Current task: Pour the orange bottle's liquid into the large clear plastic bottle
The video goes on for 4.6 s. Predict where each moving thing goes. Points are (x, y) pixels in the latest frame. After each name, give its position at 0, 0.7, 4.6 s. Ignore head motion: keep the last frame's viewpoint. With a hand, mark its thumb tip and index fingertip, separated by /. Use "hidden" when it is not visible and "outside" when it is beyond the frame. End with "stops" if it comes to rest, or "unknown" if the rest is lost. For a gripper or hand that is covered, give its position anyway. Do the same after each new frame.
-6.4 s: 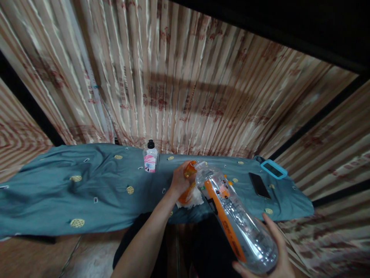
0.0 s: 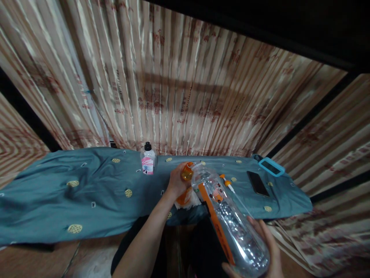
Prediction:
right hand: (227, 254)/(260, 222) (228, 250)/(250, 225) (232, 252)/(259, 223)

